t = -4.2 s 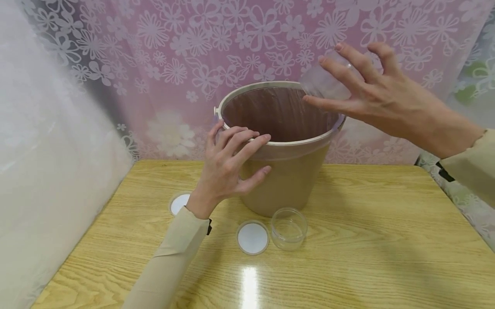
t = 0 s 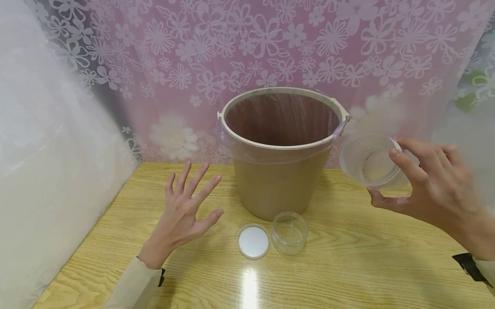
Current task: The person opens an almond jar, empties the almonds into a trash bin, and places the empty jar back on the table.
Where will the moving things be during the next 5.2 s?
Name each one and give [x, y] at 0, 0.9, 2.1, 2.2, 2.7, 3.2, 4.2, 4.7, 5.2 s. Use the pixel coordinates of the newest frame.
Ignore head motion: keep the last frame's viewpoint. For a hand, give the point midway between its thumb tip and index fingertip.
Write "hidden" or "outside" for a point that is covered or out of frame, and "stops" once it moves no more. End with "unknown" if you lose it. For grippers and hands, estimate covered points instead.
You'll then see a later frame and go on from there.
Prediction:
clear plastic almond jar: [377, 161] [352, 183] [323, 197] [320, 196] [308, 200] [299, 204] [281, 211] [266, 217] [255, 218]
left hand: [226, 194] [222, 198] [211, 194] [210, 194] [203, 194] [200, 193] [196, 192] stops
right hand: [389, 170] [364, 190] [333, 203] [331, 203] [318, 206] [310, 210] [290, 217] [275, 223] [264, 224]

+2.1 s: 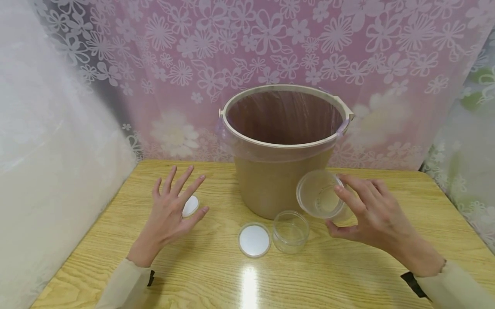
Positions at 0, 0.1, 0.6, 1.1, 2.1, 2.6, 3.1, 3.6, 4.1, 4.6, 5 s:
clear plastic almond jar: [326, 197] [323, 196] [310, 200] [302, 204] [283, 211] [268, 217] [256, 218] [248, 219] [240, 218] [231, 215] [221, 216]
left hand: [212, 193] [211, 192] [204, 192] [201, 192] [197, 190] [195, 191] [194, 191] [190, 191] [186, 193] [178, 190] [173, 190]
right hand: [337, 203] [334, 203] [321, 206] [313, 210] [293, 217] [277, 222] [265, 224] [256, 223] [249, 222] [241, 218] [230, 219]

